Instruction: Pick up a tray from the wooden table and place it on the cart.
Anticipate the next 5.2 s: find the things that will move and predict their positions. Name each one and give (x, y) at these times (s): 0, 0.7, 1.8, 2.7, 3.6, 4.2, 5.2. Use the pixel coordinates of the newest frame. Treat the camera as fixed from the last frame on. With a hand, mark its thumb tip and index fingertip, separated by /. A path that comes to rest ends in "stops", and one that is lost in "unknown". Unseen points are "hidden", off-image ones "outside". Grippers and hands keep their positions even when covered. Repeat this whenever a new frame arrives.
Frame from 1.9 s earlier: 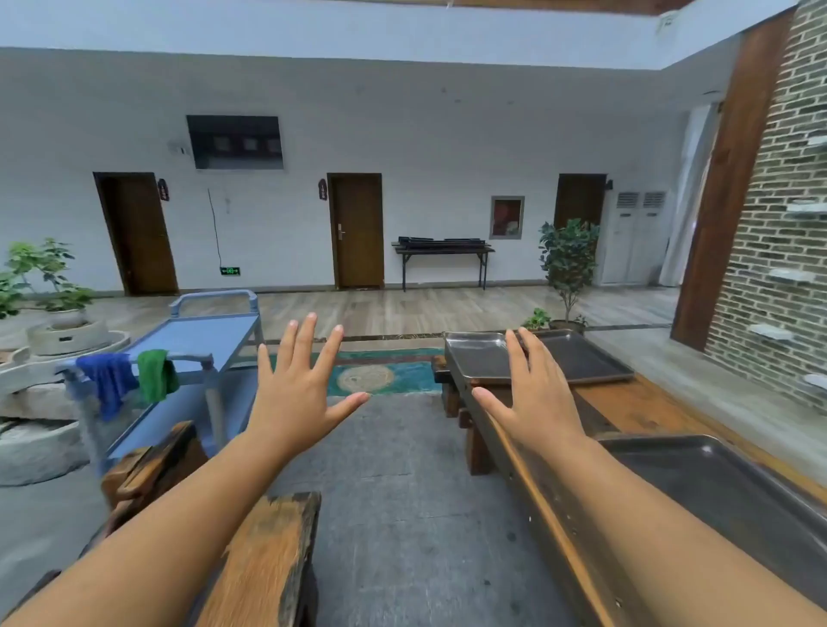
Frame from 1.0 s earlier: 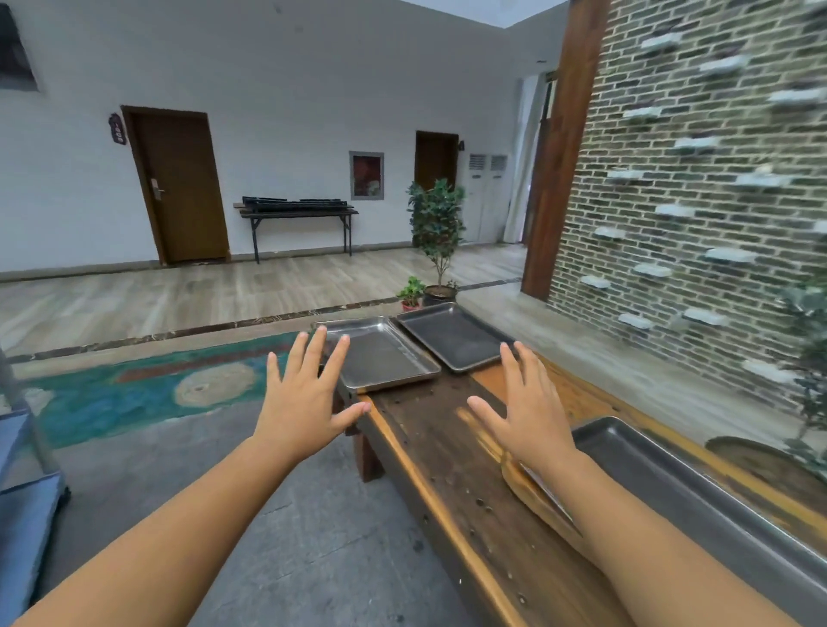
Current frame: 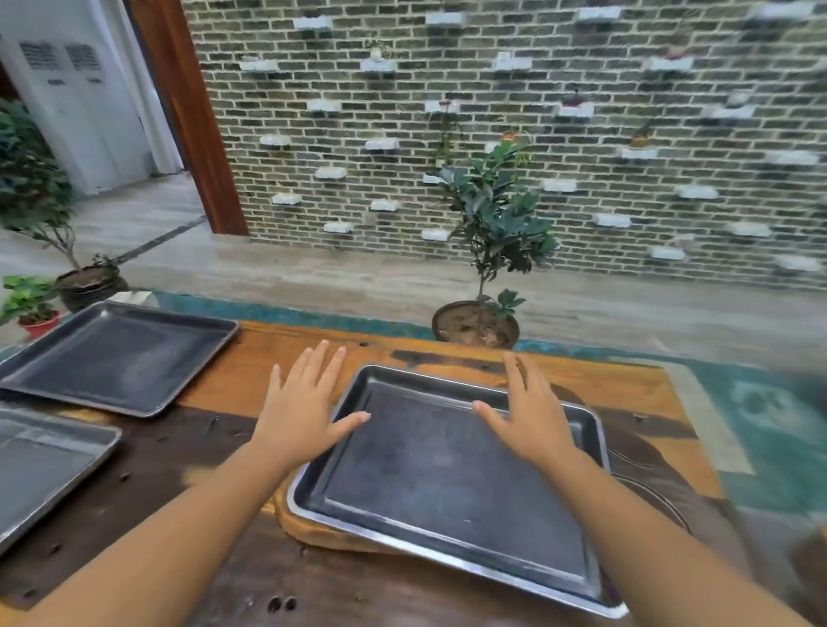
dark metal tray: (446, 476) (446, 476) (451, 467) (446, 404) (291, 368) outside outside
left hand: (367, 409)/(339, 346) (389, 473)/(383, 451) (336, 448)/(329, 423) (293, 392)/(297, 380) (25, 447)/(42, 414) outside unknown
right hand: (475, 398)/(508, 355) (516, 487)/(535, 475) (595, 516)/(614, 522) (615, 426)/(625, 424) (486, 338)/(486, 334) (162, 361)/(170, 353) outside

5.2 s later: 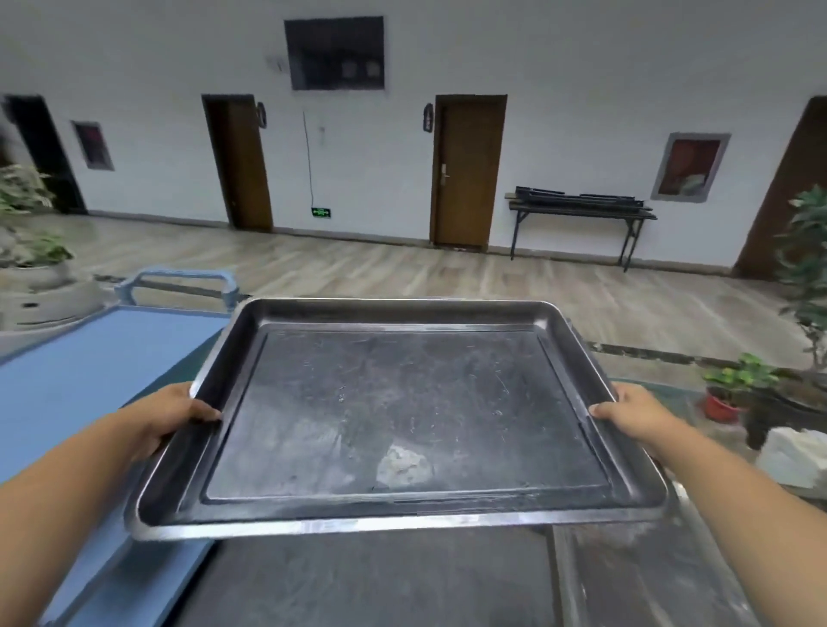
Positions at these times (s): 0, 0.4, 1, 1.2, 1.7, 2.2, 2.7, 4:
dark metal tray: (403, 410) (340, 373) (233, 332) (202, 328) (134, 331) (94, 357) (76, 381) (76, 380)
left hand: (215, 423)/(217, 409) (160, 404)/(161, 396) (73, 367)/(72, 359) (43, 372)/(38, 363) (2, 363)/outside outside outside (61, 398)/(13, 404)
right hand: (594, 416)/(593, 411) (487, 353)/(483, 346) (352, 300)/(348, 296) (317, 293)/(316, 291) (241, 280)/(237, 279) (192, 292)/(189, 291) (166, 315)/(164, 314) (141, 334)/(142, 326)

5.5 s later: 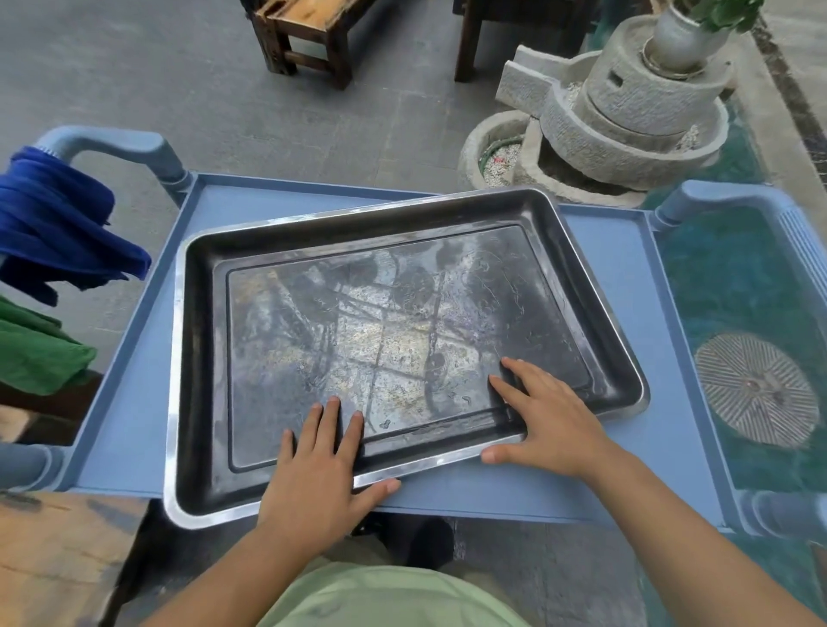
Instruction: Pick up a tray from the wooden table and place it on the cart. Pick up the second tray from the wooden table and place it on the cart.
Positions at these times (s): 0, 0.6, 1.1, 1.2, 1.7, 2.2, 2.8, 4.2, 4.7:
left hand: (393, 477)/(355, 409) (394, 475)/(357, 408) (395, 474)/(359, 407) (395, 475)/(358, 410) (363, 457)/(339, 430) (304, 464)/(305, 411) outside/(721, 609) unknown
right hand: (481, 455)/(490, 371) (480, 455)/(491, 369) (480, 455)/(491, 370) (479, 456)/(492, 371) (470, 467)/(498, 431) (453, 482)/(496, 429) outside unknown

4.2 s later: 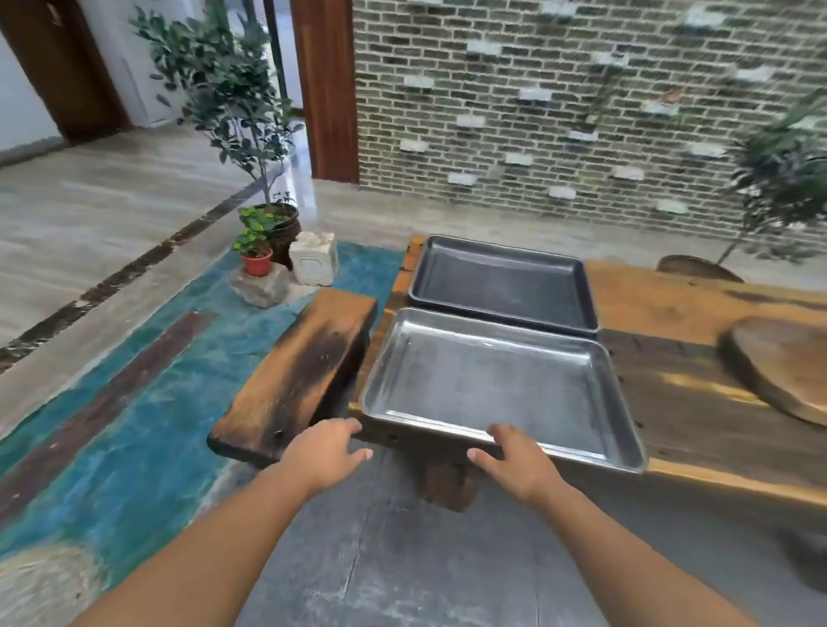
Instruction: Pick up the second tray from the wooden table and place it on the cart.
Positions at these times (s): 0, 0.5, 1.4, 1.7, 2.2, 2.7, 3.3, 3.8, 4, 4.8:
shiny wet steel tray: (498, 385) (498, 385) (498, 385) (498, 385) (492, 384) (488, 389) (490, 391) (503, 312) (504, 273) (458, 252)
left hand: (371, 449)/(360, 427) (427, 378)/(422, 359) (460, 359)/(449, 349) (444, 357)/(433, 358) (396, 354)/(373, 340) (393, 368)/(371, 355) (389, 363)/(384, 358) (394, 292)/(391, 289) (393, 255)/(391, 250) (331, 258)/(326, 253)
right hand: (470, 452)/(486, 435) (512, 399)/(534, 394) (554, 376)/(566, 374) (584, 390)/(595, 382) (602, 410)/(627, 406) (607, 415)/(628, 411) (611, 416)/(624, 415) (624, 333)/(628, 327) (630, 294)/(637, 289) (576, 250)/(579, 246)

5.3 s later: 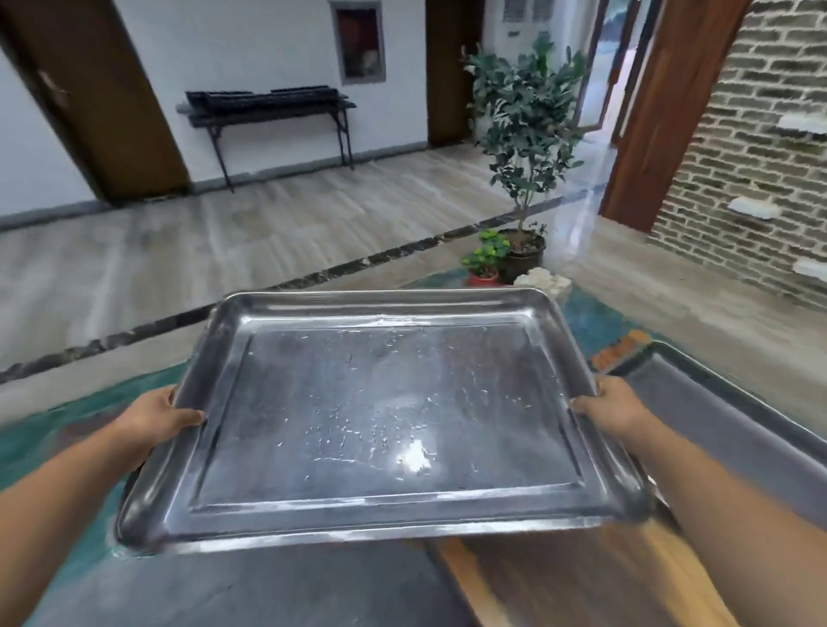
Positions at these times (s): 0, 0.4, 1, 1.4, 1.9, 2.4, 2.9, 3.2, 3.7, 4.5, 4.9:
shiny wet steel tray: (385, 414) (132, 480) outside outside outside outside outside outside outside outside outside
left hand: (202, 419)/(196, 413) outside unknown
right hand: (575, 410)/(578, 405) (332, 377)/(332, 371) outside outside outside outside outside outside outside outside outside

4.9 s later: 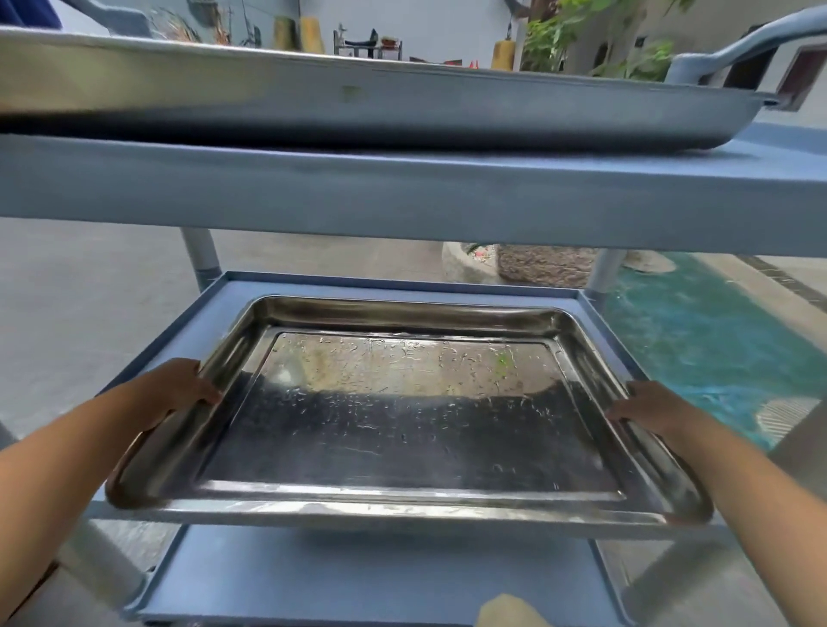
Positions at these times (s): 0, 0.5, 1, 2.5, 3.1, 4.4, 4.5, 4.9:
shiny wet steel tray: (411, 407) (402, 408) (395, 410) (382, 385) (383, 380) (382, 357) stops
left hand: (217, 398)/(198, 379) (284, 382)/(275, 358) (327, 523)/(318, 476) (375, 473)/(336, 456) (380, 465)/(338, 456) (58, 279)/(90, 314) unknown
right hand: (609, 415)/(626, 390) (538, 405)/(552, 377) (471, 522)/(487, 462) (490, 449)/(507, 420) (489, 435)/(495, 401) (708, 291)/(704, 360) unknown

